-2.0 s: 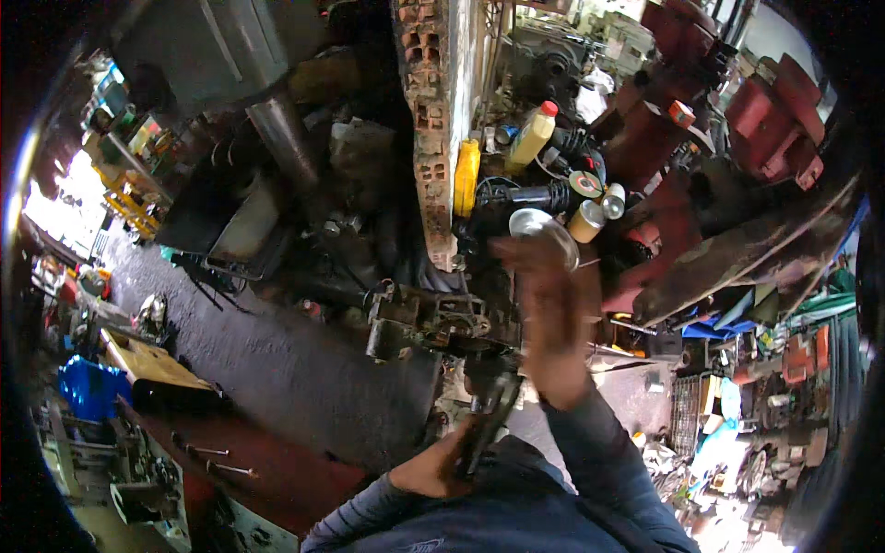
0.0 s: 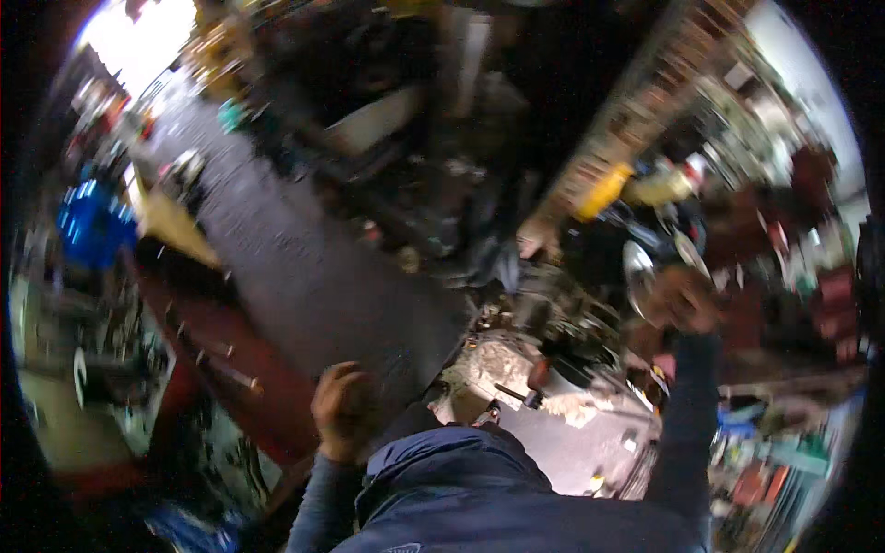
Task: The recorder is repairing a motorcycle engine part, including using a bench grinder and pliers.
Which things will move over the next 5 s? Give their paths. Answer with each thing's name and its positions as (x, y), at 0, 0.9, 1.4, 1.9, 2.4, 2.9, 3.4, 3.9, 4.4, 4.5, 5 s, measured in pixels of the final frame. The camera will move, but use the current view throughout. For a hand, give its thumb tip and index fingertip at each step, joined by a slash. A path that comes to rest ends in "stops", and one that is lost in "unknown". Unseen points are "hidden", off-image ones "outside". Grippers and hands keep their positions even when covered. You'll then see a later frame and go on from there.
left hand: (366, 399)/(358, 379) (665, 296)/(655, 269) (665, 296)/(649, 272) (665, 298)/(639, 284) (666, 306)/(657, 286) (673, 296)/(649, 290) (673, 308)/(661, 282) (675, 295)/(670, 277) (668, 304)/(665, 283) (672, 299)/(670, 280) (680, 307)/(660, 280)
right hand: (665, 295)/(658, 291) (632, 329)/(648, 319) (640, 307)/(645, 298) (633, 309)/(635, 293) (641, 310)/(645, 291) (646, 309)/(643, 295) (635, 312)/(640, 300) (610, 337)/(621, 311) (622, 325)/(624, 307) (628, 321)/(626, 305) (634, 321)/(631, 304)

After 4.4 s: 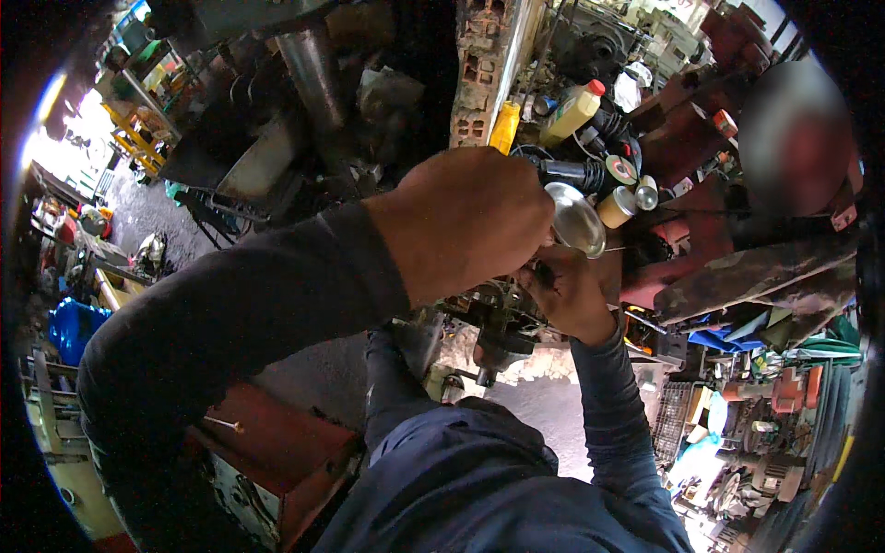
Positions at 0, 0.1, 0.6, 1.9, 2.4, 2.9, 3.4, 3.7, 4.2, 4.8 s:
right hand: (516, 279)/(513, 258) (516, 273)/(510, 256) (524, 271)/(514, 252) (513, 270)/(502, 247) (504, 270)/(503, 243) (510, 272)/(512, 245) stops

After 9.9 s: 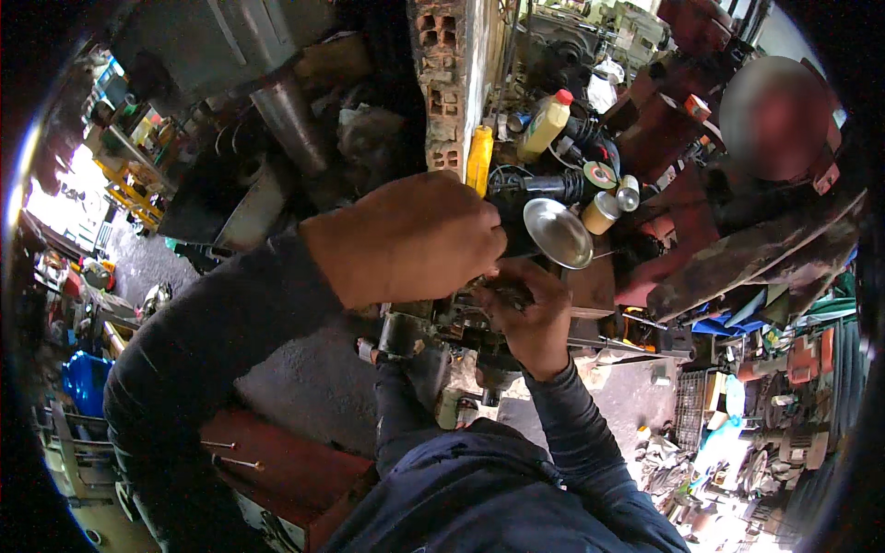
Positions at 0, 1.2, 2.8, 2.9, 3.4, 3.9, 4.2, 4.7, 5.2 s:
engine crankcase half with starter motor: (448, 318) (448, 318) (441, 327) (444, 326) (453, 318) (448, 324) (448, 321) (446, 313) (425, 314)
long thin metal stud with nuts: hidden (477, 295) (378, 384) (381, 392) (390, 392) (389, 385) (389, 383) (389, 381) (363, 388)
bench vise handle: (491, 397) (491, 397) (530, 432) (528, 432) (505, 398) (506, 411) (468, 414) (470, 405) (473, 412)
left hand: (479, 267)/(474, 248) (482, 272)/(485, 257) (406, 350)/(416, 329) (404, 358)/(414, 335) (410, 354)/(417, 325) (406, 352)/(407, 332) (402, 353)/(401, 328) (404, 341)/(409, 322) (362, 327)/(369, 322)
right hand: (484, 296)/(491, 268) (474, 318)/(468, 294) (470, 434)/(478, 432) (466, 439)/(475, 437) (575, 340)/(563, 323) (552, 417)/(536, 409) (436, 428)/(423, 433) (553, 407)/(543, 402) (530, 410)/(509, 411)

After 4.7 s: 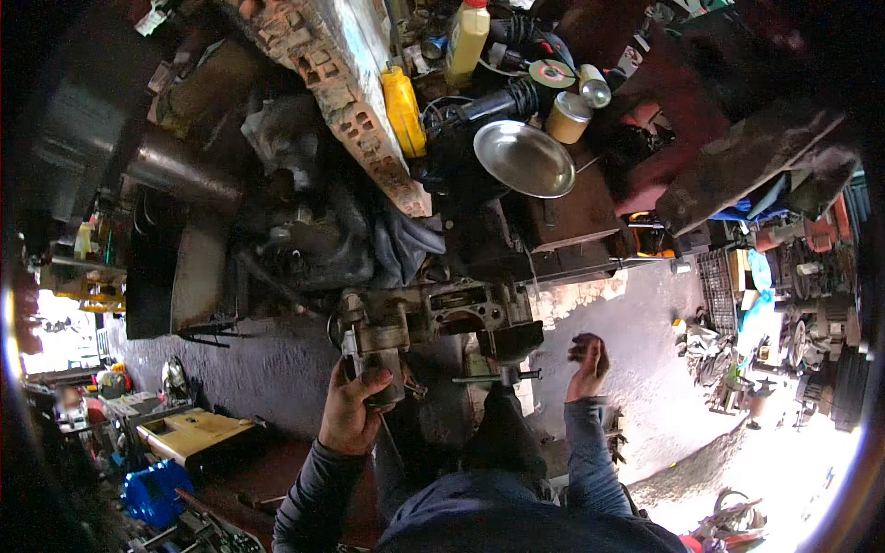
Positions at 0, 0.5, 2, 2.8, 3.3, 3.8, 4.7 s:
engine crankcase half with starter motor: (422, 321) (400, 324) (159, 424) (116, 370) (103, 344) (95, 337) (106, 302)
long thin metal stud with nuts: (386, 426) (364, 436) hidden (123, 407) (95, 365) (88, 349) hidden
left hand: (384, 377)/(385, 346) (335, 372)/(343, 359) (116, 455)/(129, 447) (116, 395)/(123, 393) (93, 347)/(94, 348) (87, 333)/(88, 335) (109, 365)/(111, 368)
right hand: (583, 355)/(572, 351) (560, 358)/(539, 364) (193, 400)/(183, 390) (109, 354)/(115, 359) (96, 332)/(99, 335) (89, 326)/(93, 327) (101, 294)/(105, 293)

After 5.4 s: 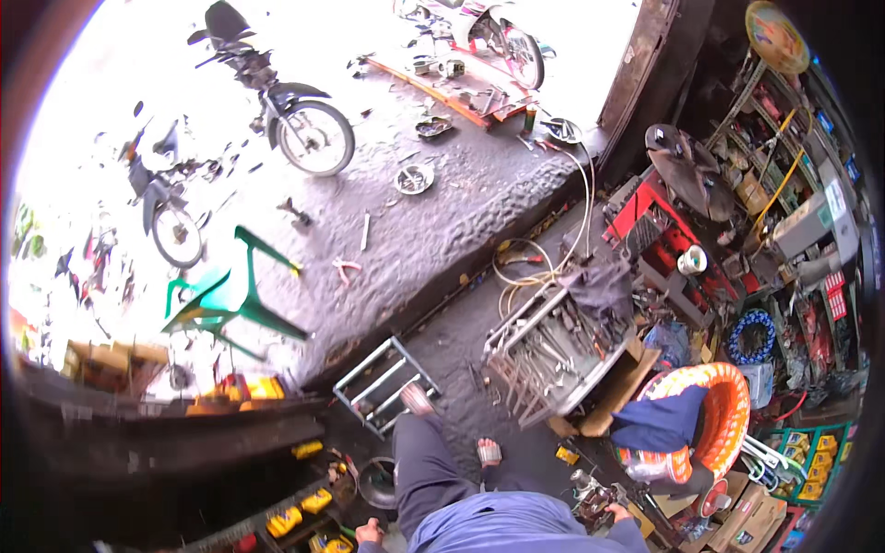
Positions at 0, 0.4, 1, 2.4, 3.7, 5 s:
engine crankcase half with starter motor: (595, 498) (585, 413) (549, 125) (474, 76) (458, 89) (458, 89)
long thin metal stud with nuts: hidden hidden hidden (459, 94) hidden (491, 109)
left hand: (381, 521)/(378, 528) (310, 289)/(314, 301) (403, 177)/(405, 180) (450, 89)/(457, 96) (409, 83)/(403, 83) (488, 107)/(490, 107)
right hand: (607, 505)/(602, 503) (617, 413)/(619, 410) (559, 132)/(582, 134) (488, 77)/(488, 81) (455, 55)/(452, 56) (504, 114)/(508, 119)

